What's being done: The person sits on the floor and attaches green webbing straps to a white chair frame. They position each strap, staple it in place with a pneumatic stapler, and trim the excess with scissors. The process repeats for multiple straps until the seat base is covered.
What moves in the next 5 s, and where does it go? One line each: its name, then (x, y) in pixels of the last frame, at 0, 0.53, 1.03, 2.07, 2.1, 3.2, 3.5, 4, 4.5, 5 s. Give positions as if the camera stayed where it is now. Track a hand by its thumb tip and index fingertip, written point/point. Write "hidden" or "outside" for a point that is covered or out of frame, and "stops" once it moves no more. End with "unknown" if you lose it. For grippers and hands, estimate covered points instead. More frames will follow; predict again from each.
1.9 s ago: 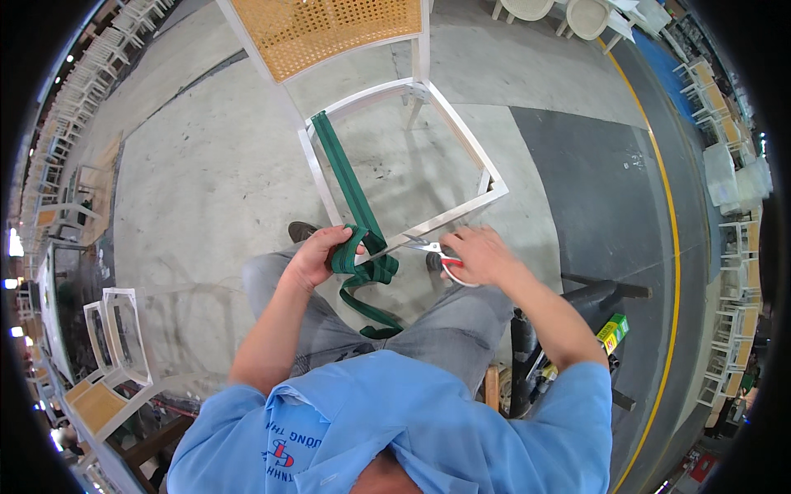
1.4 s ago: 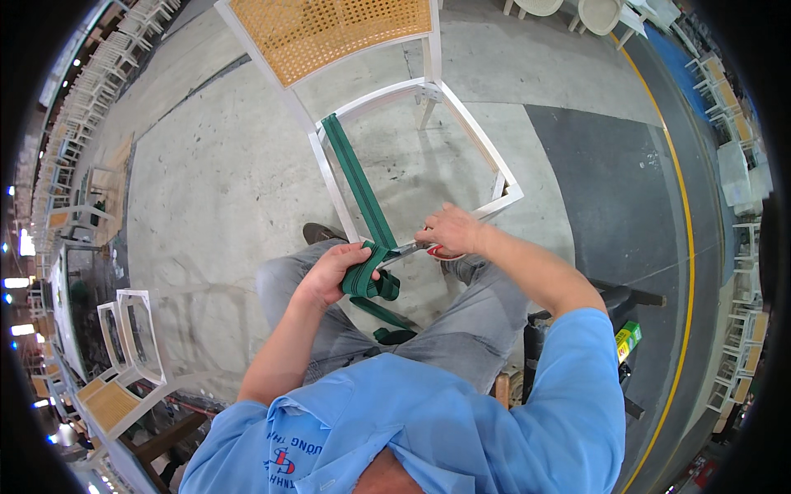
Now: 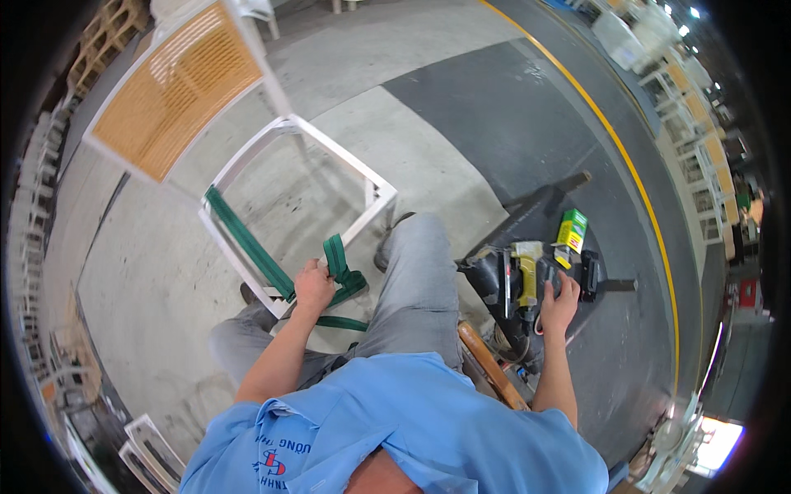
long green webbing strap: (337, 263) (311, 278) (240, 273) (294, 278) (298, 284) (301, 314) (302, 317) (292, 321) (305, 315) (313, 317)
left hand: (335, 276)/(332, 273) (306, 292)/(308, 284) (222, 292)/(224, 268) (286, 278)/(297, 272) (291, 281)/(302, 277) (374, 478)/(381, 473) (384, 472)/(392, 469) (403, 486)/(410, 484) (397, 482)/(404, 481) outside
right hand: (550, 284)/(561, 272) (371, 293)/(370, 271) (302, 300)/(300, 294) (295, 258)/(294, 264) (293, 257)/(294, 264) (288, 308)/(292, 310) (287, 311)/(289, 312) (284, 318)/(283, 311) (291, 304)/(294, 305) (304, 300)/(307, 302)

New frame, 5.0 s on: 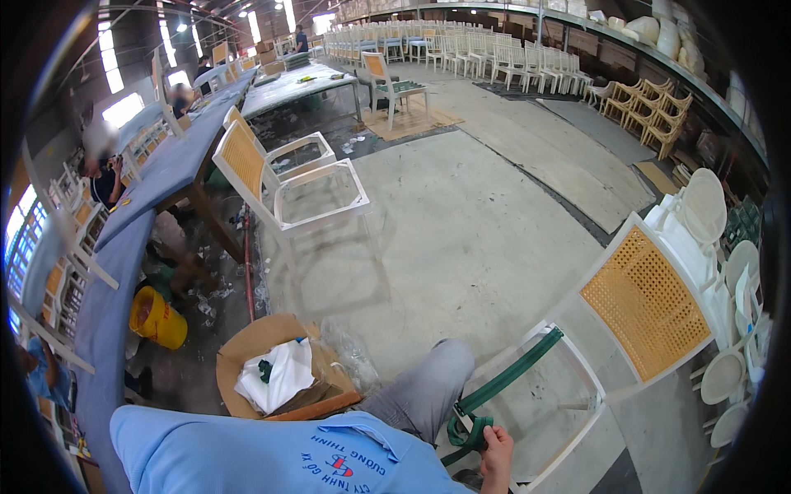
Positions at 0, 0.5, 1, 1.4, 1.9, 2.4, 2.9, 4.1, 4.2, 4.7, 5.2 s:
long green webbing strap: (470, 432) (452, 416) (464, 425) (464, 447) (475, 429) (501, 451) (509, 451) (541, 432) (542, 430) (541, 434) (535, 446)
left hand: (262, 444)/(255, 445) (405, 403)/(407, 406) (473, 419)/(471, 419) (466, 434)/(460, 438) (481, 420)/(476, 419) (519, 435)/(512, 437) (524, 442)/(519, 446) (591, 391)/(588, 389) (590, 392)/(587, 390) (588, 396)/(590, 391) (575, 401)/(592, 399)
right hand: (487, 427)/(484, 429) (460, 419)/(463, 413) (482, 435)/(491, 426) (464, 441)/(476, 432) (486, 434)/(484, 428) (511, 449)/(522, 443) (522, 457)/(530, 453) (580, 423)/(589, 420) (579, 416)/(591, 412) (572, 408)/(591, 402) (582, 415)/(601, 410)

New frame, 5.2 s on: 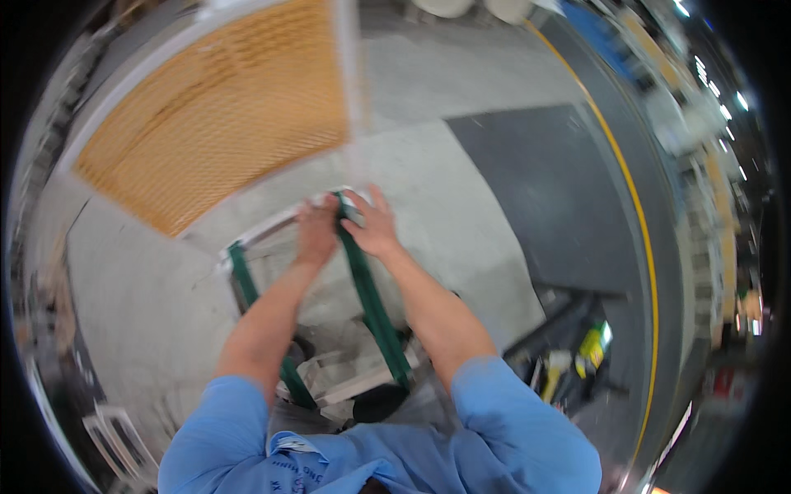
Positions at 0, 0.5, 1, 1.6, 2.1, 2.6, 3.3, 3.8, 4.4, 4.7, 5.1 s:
yellow pneumatic stapler: (554, 373) (555, 364) (548, 332) (338, 218) (334, 218) (330, 218) (326, 220) (330, 219) (576, 327) (556, 367) (546, 359)
long green webbing strap: (368, 294) (365, 300) (363, 286) (364, 281) (365, 287) (367, 282) (373, 284) (374, 281) (356, 304) (349, 311) (347, 307)
left hand: (321, 223)/(326, 197) (320, 226)/(325, 198) (319, 231)/(325, 201) (326, 229)/(328, 200) (329, 228)/(329, 201) (337, 237)/(333, 234) (344, 237)/(344, 240) (352, 241)/(350, 240) (377, 335)/(393, 336) (377, 357)/(391, 359) (374, 352)/(387, 349)
right hand: (341, 225)/(343, 195) (544, 370)/(557, 363) (535, 339)/(542, 324) (329, 193)/(339, 201) (326, 196)/(336, 205) (320, 197)/(329, 205) (316, 202)/(326, 210) (321, 201)/(332, 208) (570, 298)/(567, 295) (558, 341)/(550, 344) (546, 344)/(547, 349)

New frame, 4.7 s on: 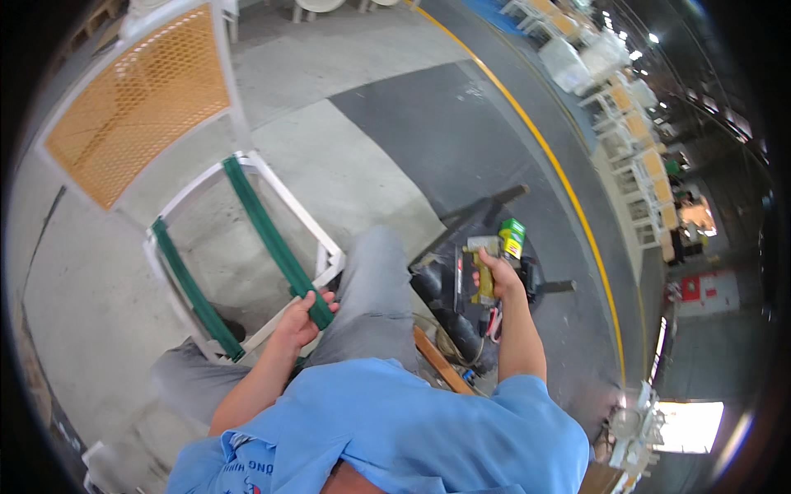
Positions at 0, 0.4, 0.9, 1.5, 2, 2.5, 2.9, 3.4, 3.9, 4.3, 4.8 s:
long green webbing strap: (279, 249) (278, 249) (275, 248) (290, 248) (276, 243) (277, 222) (278, 224) (269, 236) (256, 261) (258, 249) (265, 227)
left hand: (311, 288)/(325, 291) (308, 287)/(321, 285) (300, 276)/(311, 272) (340, 294)/(342, 300) (320, 276)/(296, 284) (324, 261)/(304, 271) (323, 263)/(303, 275) (317, 276)/(308, 272) (306, 276)/(314, 280) (300, 256)/(298, 254) (292, 220)/(303, 220)
right hand: (479, 247)/(474, 254) (473, 260)/(477, 268) (468, 230)/(465, 226) (317, 281)/(323, 285) (324, 285)/(322, 286) (328, 251)/(316, 273) (328, 252)/(311, 253) (326, 262)/(314, 261) (326, 277)/(315, 275) (321, 276)/(309, 275) (350, 253)/(346, 259)

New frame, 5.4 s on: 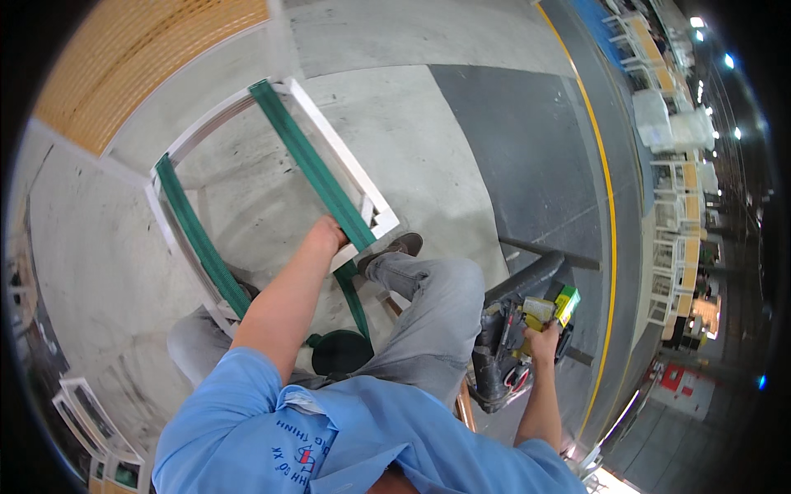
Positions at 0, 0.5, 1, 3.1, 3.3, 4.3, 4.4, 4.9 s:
yellow pneumatic stapler: (534, 325) (435, 263) (412, 258) (422, 264) (413, 258) (423, 266) (462, 262) (534, 344)
long green webbing strap: (324, 180) (338, 169) (348, 173) (346, 232) (344, 230) (346, 235) (340, 236) (346, 264)
left hand: (344, 205)/(358, 198) (359, 206)/(369, 202) (369, 210)/(369, 209) (346, 229)/(357, 228) (338, 212)/(354, 212) (339, 216)/(353, 215) (340, 228)/(350, 228) (345, 265)/(341, 244)
right hand: (527, 330)/(536, 318) (416, 266)/(420, 255) (392, 265)/(400, 254) (401, 263)/(407, 258) (393, 258)/(401, 253) (406, 263)/(411, 257) (453, 263)/(453, 256) (536, 323)/(526, 323)

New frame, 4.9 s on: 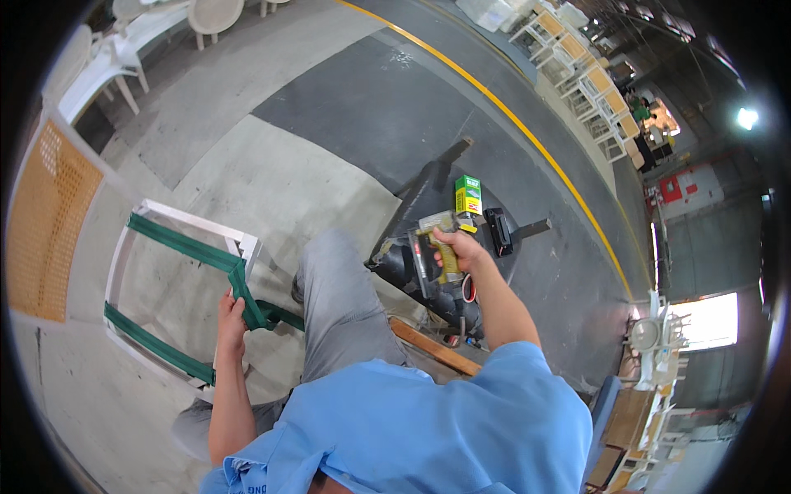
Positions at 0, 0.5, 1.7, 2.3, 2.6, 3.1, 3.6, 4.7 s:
red and white handled scissors: (468, 287) (468, 287) (271, 262) (263, 280) (358, 218) (477, 288) (476, 332) hidden
long green webbing strap: (243, 296) (251, 319) (226, 313) (225, 315) (227, 309) (220, 271) (214, 256) (237, 339)
left hand: (239, 297)/(233, 286) (248, 323)/(243, 311) (215, 294)/(222, 294) (213, 300)/(221, 301) (207, 305)/(213, 298) (196, 263)/(206, 250) (157, 275)/(174, 247) (250, 348)/(251, 327)
right hand: (428, 227)/(425, 234) (465, 275)/(474, 276) (290, 261)/(273, 254) (280, 285)/(265, 273) (347, 234)/(359, 212) (475, 284)/(488, 271) (234, 310)/(224, 301) (227, 279)/(245, 295)

